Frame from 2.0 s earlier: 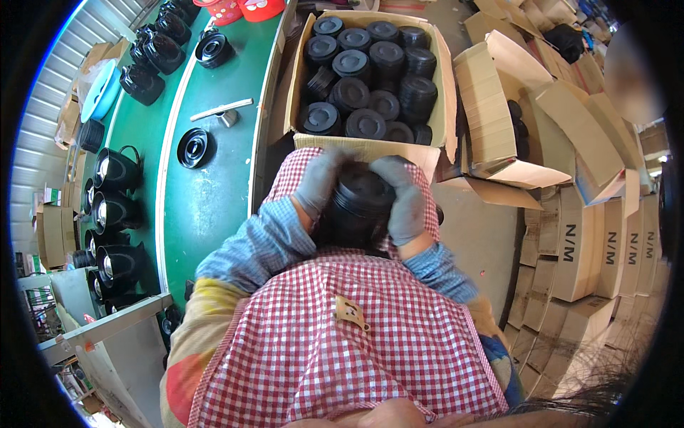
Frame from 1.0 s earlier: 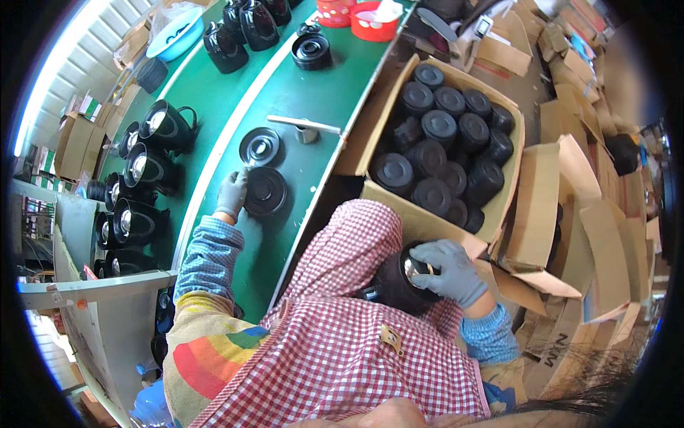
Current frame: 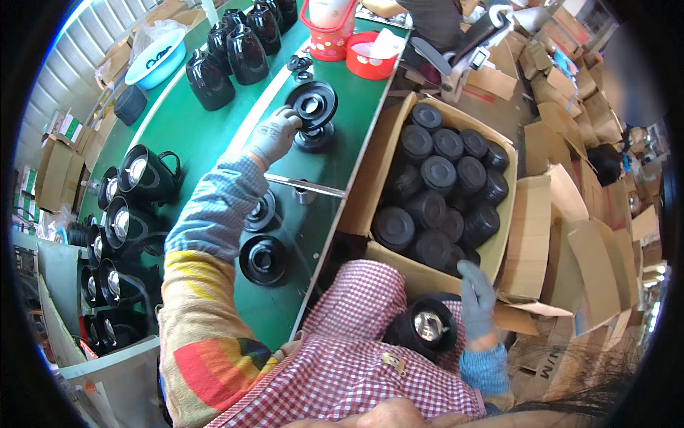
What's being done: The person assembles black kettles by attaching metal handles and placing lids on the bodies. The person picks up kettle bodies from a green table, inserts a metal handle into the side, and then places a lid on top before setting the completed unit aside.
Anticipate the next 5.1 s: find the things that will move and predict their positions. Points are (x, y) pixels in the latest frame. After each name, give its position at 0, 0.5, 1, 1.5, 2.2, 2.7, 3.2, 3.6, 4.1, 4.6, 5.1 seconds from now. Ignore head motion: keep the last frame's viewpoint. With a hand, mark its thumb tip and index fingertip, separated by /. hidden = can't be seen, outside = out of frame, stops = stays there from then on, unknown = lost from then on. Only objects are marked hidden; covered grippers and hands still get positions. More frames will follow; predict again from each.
black kettle body: (421, 330) (421, 330) (422, 349) (419, 349) (426, 359) (427, 359) (431, 361) (442, 366) (414, 358) (431, 351) (414, 356)
round black lid: (311, 105) (469, 291) (447, 338) (441, 337) (440, 343) (447, 341) (444, 344) (459, 352) (420, 348) (437, 334) hidden
left hand: (292, 130)/(298, 126) (419, 286)/(437, 257) (438, 308)/(441, 313) (433, 315)/(434, 316) (427, 350)/(436, 334) (432, 337)/(433, 330) (426, 339)/(430, 335) (429, 358)/(435, 353) (448, 303)/(448, 297) (455, 325)/(459, 316) (441, 319)/(437, 313)
right hand: (465, 282)/(461, 266) (483, 308)/(483, 273) (454, 343)/(444, 328) (447, 331)/(437, 327) (445, 325)/(439, 302) (439, 312)/(453, 271) (425, 316)/(442, 277) (449, 284)/(453, 252) (402, 373)/(401, 337) (415, 359)/(405, 331) (398, 363)/(388, 336)

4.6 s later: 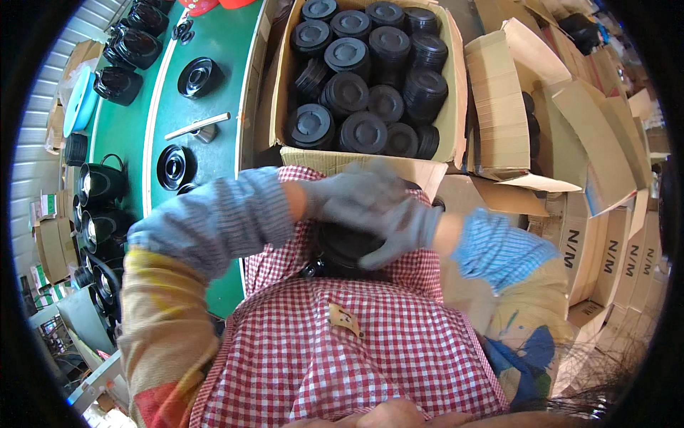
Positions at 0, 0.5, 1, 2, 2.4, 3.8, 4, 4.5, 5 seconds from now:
black kettle body: (347, 257) (331, 266) (334, 264) (352, 253) (187, 149) (108, 108) stops
round black lid: (349, 233) hidden hidden (377, 247) (227, 144) hidden hidden hidden hidden
black kettle body: (100, 183) (100, 183) (100, 183) (100, 183) (100, 183) (88, 162) (113, 163) (342, 256) (342, 247)
left hand: (393, 218)/(401, 206) (390, 214)/(388, 208) (386, 206)/(383, 197) (278, 222)/(290, 243) (156, 201)/(168, 187) (103, 173)/(95, 163) (133, 190)/(122, 178) (306, 229)/(316, 231) (236, 201)/(232, 181)
right hand: (352, 269)/(319, 236) (324, 278)/(292, 246) (336, 280)/(301, 247) (375, 231)/(357, 193) (349, 128)/(337, 98) (395, 197)/(394, 178) (387, 203)/(384, 176) (378, 235)/(380, 198) (360, 243)/(350, 209)

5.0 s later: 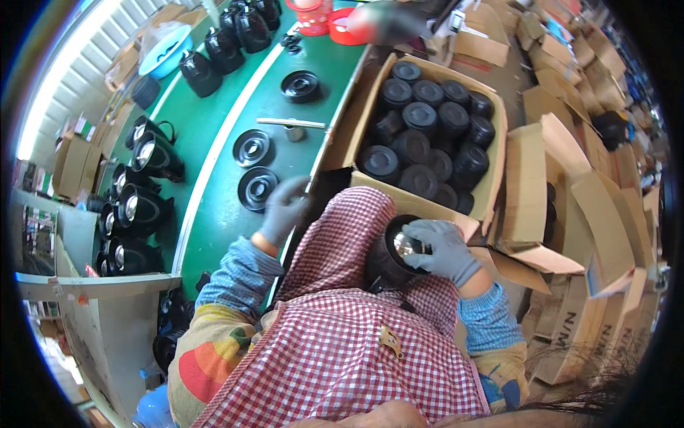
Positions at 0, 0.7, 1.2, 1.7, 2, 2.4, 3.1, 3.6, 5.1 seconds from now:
round black lid: (258, 188) (411, 189) (410, 244) (407, 247) (408, 244) (409, 246) (410, 242) (408, 252) hidden
black kettle body: (398, 255) (403, 248) (399, 263) (396, 266) (397, 264) (399, 266) (398, 271) (397, 275) (377, 272)
left hand: (305, 198)/(308, 180) (381, 184)/(387, 150) (402, 220)/(412, 227) (401, 228)/(409, 231) (405, 223)/(410, 228) (407, 235)/(413, 233) (403, 251)/(411, 244) (404, 243)/(407, 241) (426, 221)/(424, 226)
right hand: (407, 259)/(406, 230) (462, 176)/(421, 168) (427, 250)/(418, 242) (426, 249)/(417, 245) (426, 243)/(417, 239) (426, 244)/(419, 242) (425, 239)/(418, 217) (396, 240)/(424, 184) (376, 283)/(367, 236)

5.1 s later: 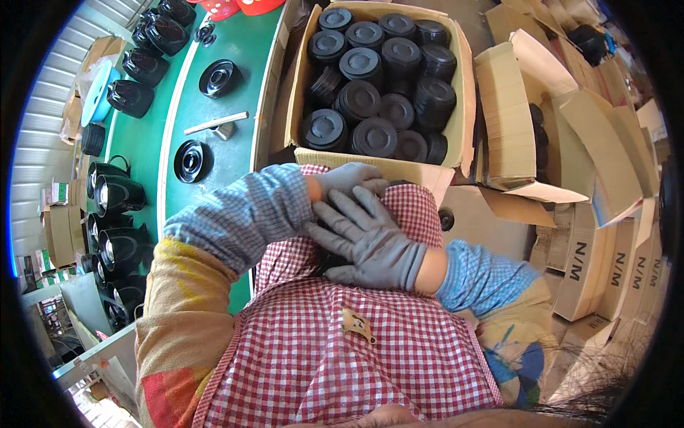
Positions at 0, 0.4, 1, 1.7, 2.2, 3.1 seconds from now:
round black lid: hidden (333, 241) (355, 232) (361, 226) stops
black kettle body: (333, 260) (332, 258) (352, 257) (354, 252) stops
metal T-handle wrench: (219, 125) (219, 125) (219, 125) (219, 125) (219, 125) (368, 209)
left hand: (381, 187)/(384, 192) (382, 200)/(391, 199) (394, 193)/(398, 189) (375, 200)/(388, 190) (270, 119)/(272, 96) (346, 206)/(356, 191)
right hand: (331, 275)/(308, 226) (341, 267)/(309, 235) (358, 259)/(332, 221) (368, 249)/(342, 218) (396, 206)/(400, 157) (387, 217)/(379, 183)

